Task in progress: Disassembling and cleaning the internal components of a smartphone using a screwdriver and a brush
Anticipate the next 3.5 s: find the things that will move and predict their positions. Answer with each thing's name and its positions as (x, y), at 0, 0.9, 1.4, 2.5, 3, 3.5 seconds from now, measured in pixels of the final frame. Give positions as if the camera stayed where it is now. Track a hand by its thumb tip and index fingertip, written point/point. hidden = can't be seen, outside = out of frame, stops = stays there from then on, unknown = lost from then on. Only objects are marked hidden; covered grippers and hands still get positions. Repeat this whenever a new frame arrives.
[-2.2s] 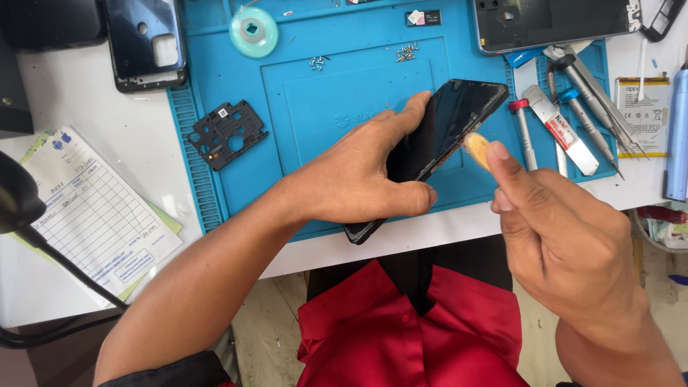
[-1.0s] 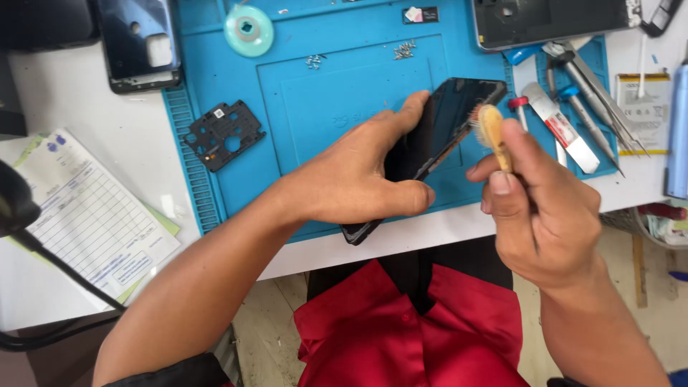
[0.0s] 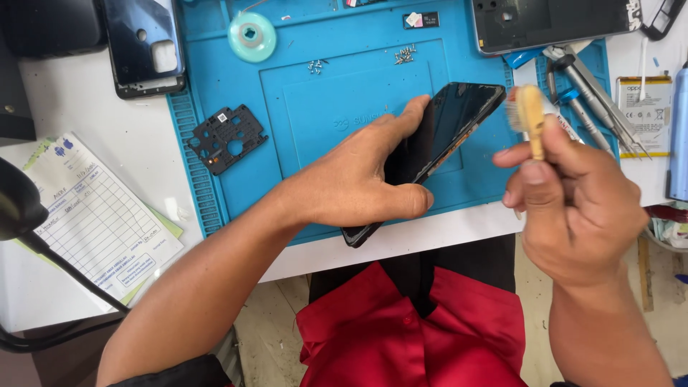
black smartphone: (424, 157) (430, 152) (426, 161) (429, 163) (441, 154) (449, 164)
yellow toothbrush: (535, 148) (655, 119) (649, 125) (638, 129) stops
left hand: (425, 197)/(421, 95) (435, 205)/(420, 77) (436, 216)/(422, 85) (453, 186)/(428, 91) (455, 206)/(430, 66) (454, 212)/(454, 85)
right hand: (532, 163)/(542, 124) (635, 114)/(665, 56) (626, 124)/(613, 110) (624, 124)/(661, 64) stops

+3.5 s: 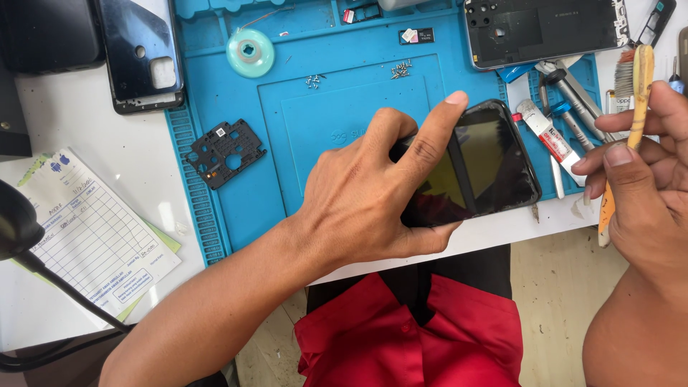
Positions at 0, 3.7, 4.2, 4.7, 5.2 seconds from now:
black smartphone: (449, 177) (402, 165) (403, 169) (405, 170) (401, 175)
left hand: (455, 224)/(455, 101) (412, 125)/(429, 125) (413, 127)/(425, 136) (410, 127)/(428, 130) (411, 130)/(422, 144)
right hand: (619, 142)/(654, 81) (666, 87)/(646, 16) (650, 90)/(638, 29) unknown

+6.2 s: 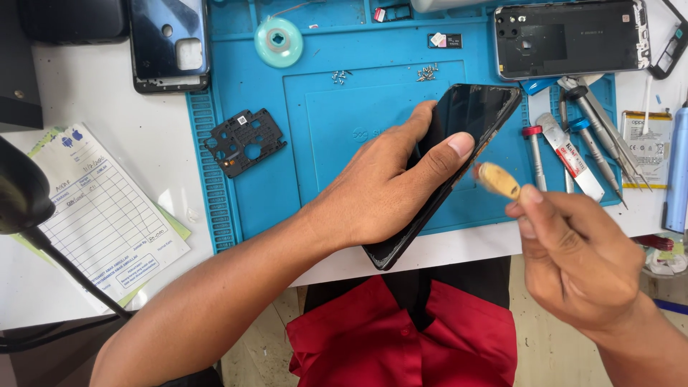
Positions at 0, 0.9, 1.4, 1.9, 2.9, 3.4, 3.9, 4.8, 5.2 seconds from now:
black smartphone: (441, 178) (440, 180) (440, 179) (447, 177) (454, 158) (458, 163) (460, 163) (454, 163) (459, 167)
yellow toothbrush: (514, 193) (518, 188) (521, 204) (533, 224) (464, 246) (481, 231) (470, 258) (487, 259) (492, 247)
left hand: (463, 135)/(461, 143) (460, 133)/(441, 125) (461, 132)/(451, 132) (466, 148)/(449, 110) (476, 145)/(451, 90) (477, 152)/(437, 87) (481, 149)/(464, 99) (473, 152)/(433, 87) (478, 150)/(463, 102)
right hand: (528, 220)/(527, 195) (526, 213)/(526, 190) (530, 228)/(531, 190) (530, 251)/(544, 197) (462, 263)/(492, 206) (478, 245)/(511, 191) (469, 272)/(497, 216) (480, 278)/(513, 220) (485, 263)/(517, 207)

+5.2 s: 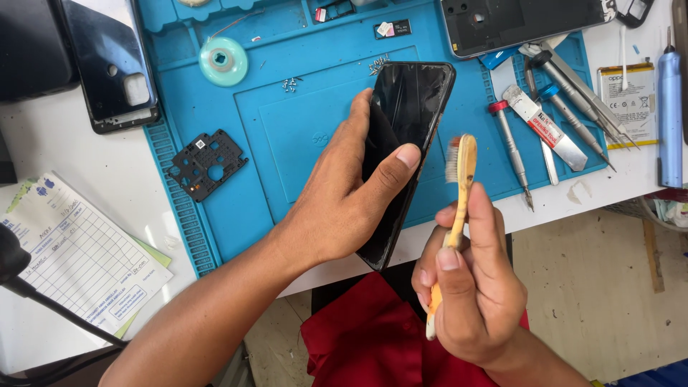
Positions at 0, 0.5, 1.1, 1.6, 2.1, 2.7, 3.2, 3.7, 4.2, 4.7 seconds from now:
yellow toothbrush: (454, 236) (448, 241) (429, 238) (434, 245) (440, 253) (434, 257) (429, 249) (433, 242) (445, 230) (439, 217)
left hand: (409, 144)/(401, 94) (404, 140)/(401, 97) (401, 142)/(363, 83) (399, 139)/(365, 80) (399, 138)/(370, 83) (400, 140)/(362, 85) (402, 140)/(367, 83) (404, 139)/(370, 84) (403, 141)/(366, 85) (410, 137)/(406, 106)
right hand: (448, 254)/(473, 192) (443, 259)/(467, 197) (428, 251)/(446, 189) (430, 256)/(448, 194) (437, 270)/(457, 208) (433, 270)/(450, 205) (431, 262)/(445, 197) (434, 253)/(445, 188) (447, 237)/(459, 170) (443, 222)/(457, 156)

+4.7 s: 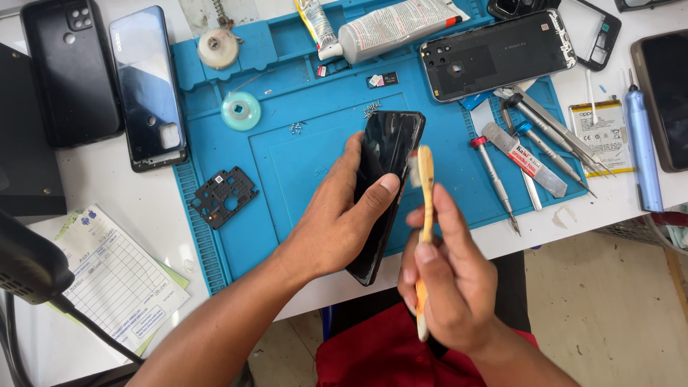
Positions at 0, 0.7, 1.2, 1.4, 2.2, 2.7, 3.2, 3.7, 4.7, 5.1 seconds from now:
black smartphone: (383, 195) (384, 194) (381, 194) (381, 193) (381, 195) (379, 193) (377, 196) (366, 189) (362, 180) (370, 187)
yellow toothbrush: (425, 241) (436, 245) (443, 248) (442, 250) (483, 235) (504, 215) (478, 207) (464, 210) (459, 201) (465, 200)
left hand: (391, 172)/(392, 146) (390, 176)/(364, 128) (385, 173)/(361, 129) (385, 172)/(361, 129) (385, 169)/(363, 130) (382, 170)/(383, 158) (379, 164)/(399, 155) (367, 152)/(383, 172) (355, 147)/(393, 157) (367, 153)/(390, 178)
right hand: (427, 245)/(438, 187) (435, 254)/(448, 192) (445, 254)/(451, 193) (445, 258)/(449, 196) (487, 237)/(477, 178) (506, 228)/(489, 177) (482, 222)/(473, 172) (462, 225)/(454, 177) (463, 217)/(450, 169) (468, 209)/(454, 162)

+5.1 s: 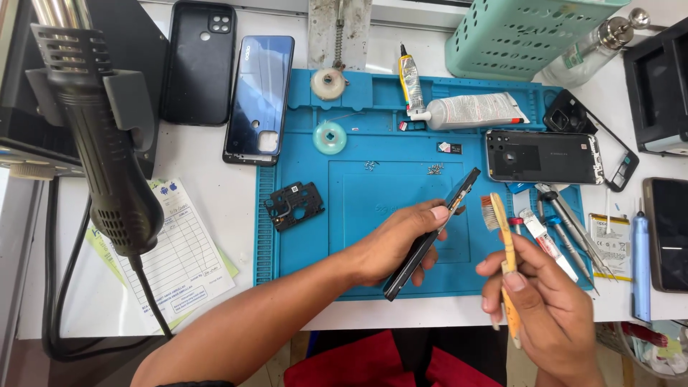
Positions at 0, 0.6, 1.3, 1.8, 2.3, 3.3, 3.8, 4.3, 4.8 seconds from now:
yellow toothbrush: (509, 268) (490, 280) (455, 299) (459, 287) (453, 292) (457, 292) (470, 287) (449, 300) (439, 306)
left hand: (443, 208)/(447, 232) (447, 206)/(470, 224) (443, 216)/(440, 186) (454, 227)/(439, 188) (445, 213)/(437, 189) (450, 218)/(440, 190) (452, 219)/(440, 190) (449, 221)/(439, 191) (444, 213)/(440, 192)
right hand: (512, 275)/(503, 233) (490, 298)/(506, 245) (456, 317)/(475, 269) (458, 301)/(481, 256) (455, 305)/(473, 257) (458, 306)/(477, 258) (466, 301)/(489, 255) (448, 316)/(467, 272) (437, 324)/(456, 279)

